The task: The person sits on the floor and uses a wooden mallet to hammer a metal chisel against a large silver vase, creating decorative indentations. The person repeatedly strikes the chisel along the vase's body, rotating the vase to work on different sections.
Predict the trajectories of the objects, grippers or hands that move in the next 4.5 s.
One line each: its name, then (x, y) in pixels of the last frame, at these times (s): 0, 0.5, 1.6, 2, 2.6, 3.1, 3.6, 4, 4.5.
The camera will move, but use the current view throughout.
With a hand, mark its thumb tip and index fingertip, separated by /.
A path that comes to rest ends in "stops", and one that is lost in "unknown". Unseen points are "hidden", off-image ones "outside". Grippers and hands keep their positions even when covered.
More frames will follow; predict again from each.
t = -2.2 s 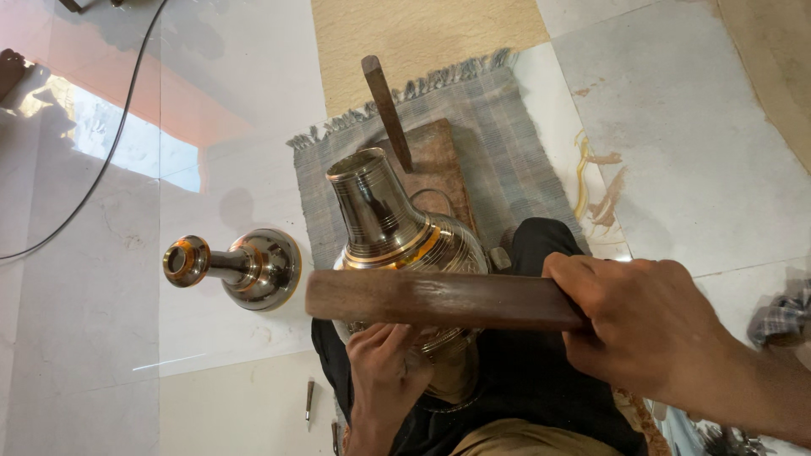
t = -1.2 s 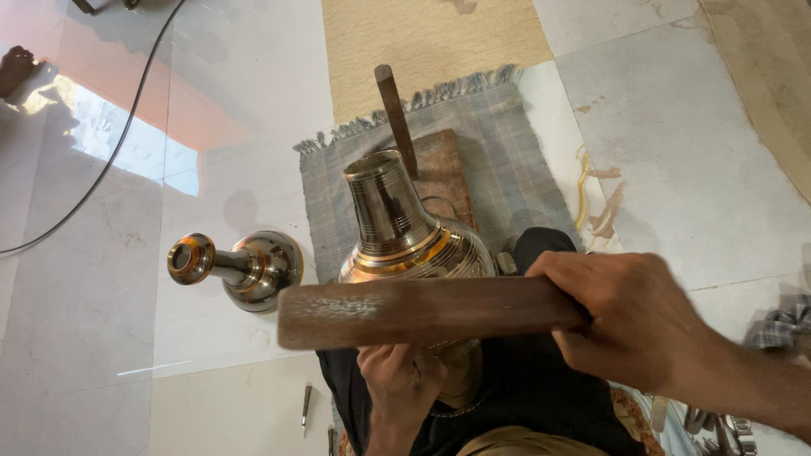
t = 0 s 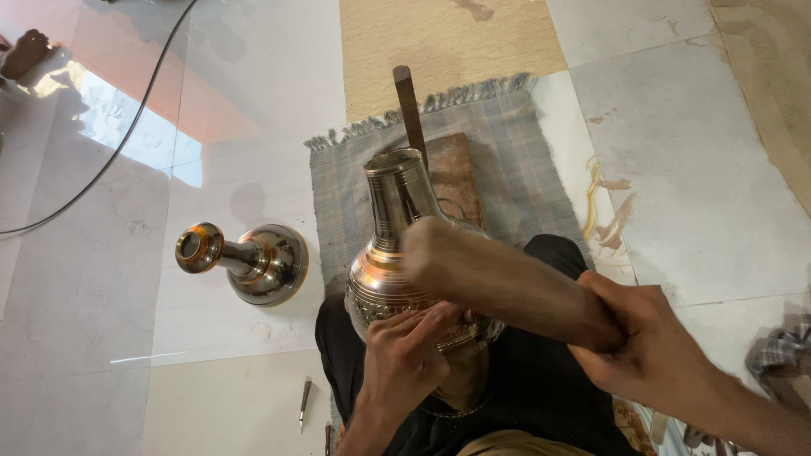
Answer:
wooden mallet stick: (513, 286) (507, 287) (542, 305) (555, 307) (606, 306) (569, 306) (693, 306) (707, 328) (616, 304)
metal chisel: (464, 317) hidden (483, 320) (491, 319) (496, 317) (480, 311) (486, 305) (485, 312) (496, 311)
large silver vase: (422, 269) (423, 269) (417, 271) (418, 269) (421, 265) (415, 271) (408, 272) (403, 275) (410, 272)
left hand: (431, 351)/(449, 318) (435, 352)/(454, 300) (438, 333)/(483, 298) (448, 328)/(492, 302) (446, 319)/(500, 298) (438, 328)/(479, 296) (437, 320)/(490, 284) (437, 318)/(489, 291) (442, 313)/(501, 295)
right hand: (586, 349)/(578, 310) (588, 345)/(583, 306) (591, 351)/(596, 323) (589, 353)/(602, 334) (620, 363)/(621, 332) (566, 370)/(578, 345) (605, 329)/(611, 311) (609, 343)/(623, 349) (611, 355)/(620, 349)

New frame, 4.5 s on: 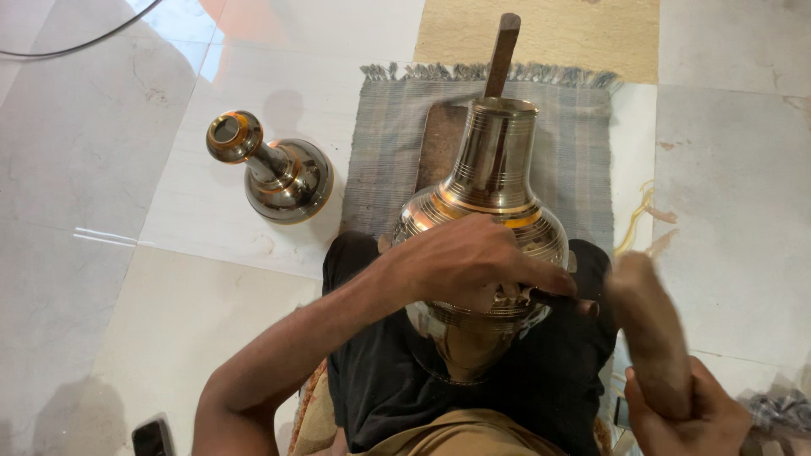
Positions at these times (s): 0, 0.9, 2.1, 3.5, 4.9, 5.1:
wooden mallet stick: (651, 334) (628, 380) hidden outside hidden hidden
metal chisel: (561, 301) (564, 320) (564, 338) stops
large silver vase: (482, 236) (488, 237) (492, 232) (498, 234) (497, 227) (498, 226)
left hand: (498, 287)/(576, 287) (517, 292)/(583, 306) (518, 295)/(591, 323) (519, 300)/(591, 318) (513, 287)/(588, 319) (520, 291)/(593, 322)
right hand: (629, 380)/(640, 376) (605, 408)/(626, 392) (608, 421)/(621, 423) (596, 415)/(614, 412) (589, 414)/(606, 419) (587, 417)/(603, 419)

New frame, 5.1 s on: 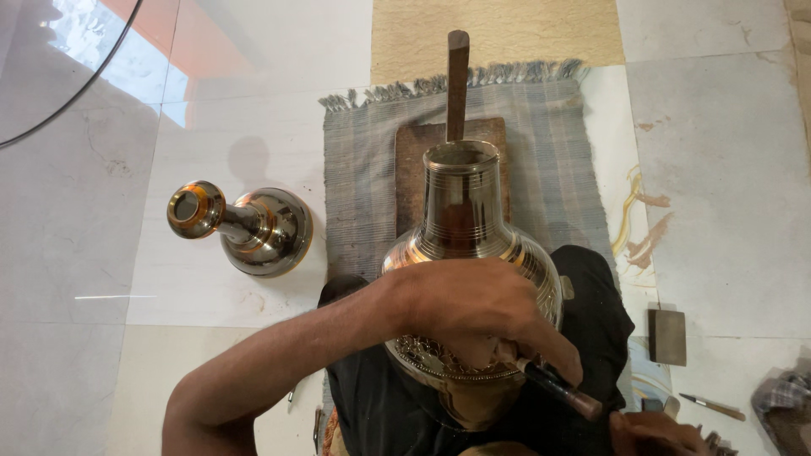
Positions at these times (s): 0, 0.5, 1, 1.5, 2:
wooden mallet stick: hidden hidden (589, 361) (651, 308) (589, 302)
metal chisel: (559, 388) (561, 396) (553, 314) (519, 310) (509, 311)
left hand: (507, 340)/(586, 369) (504, 349)/(583, 378) (482, 329)/(546, 294) (465, 320)/(520, 296) (454, 326)/(513, 292)
right hand: (608, 413)/(624, 412) (601, 416)/(618, 408) (560, 407)/(577, 387) (597, 365)/(610, 349) (627, 353)/(634, 329)

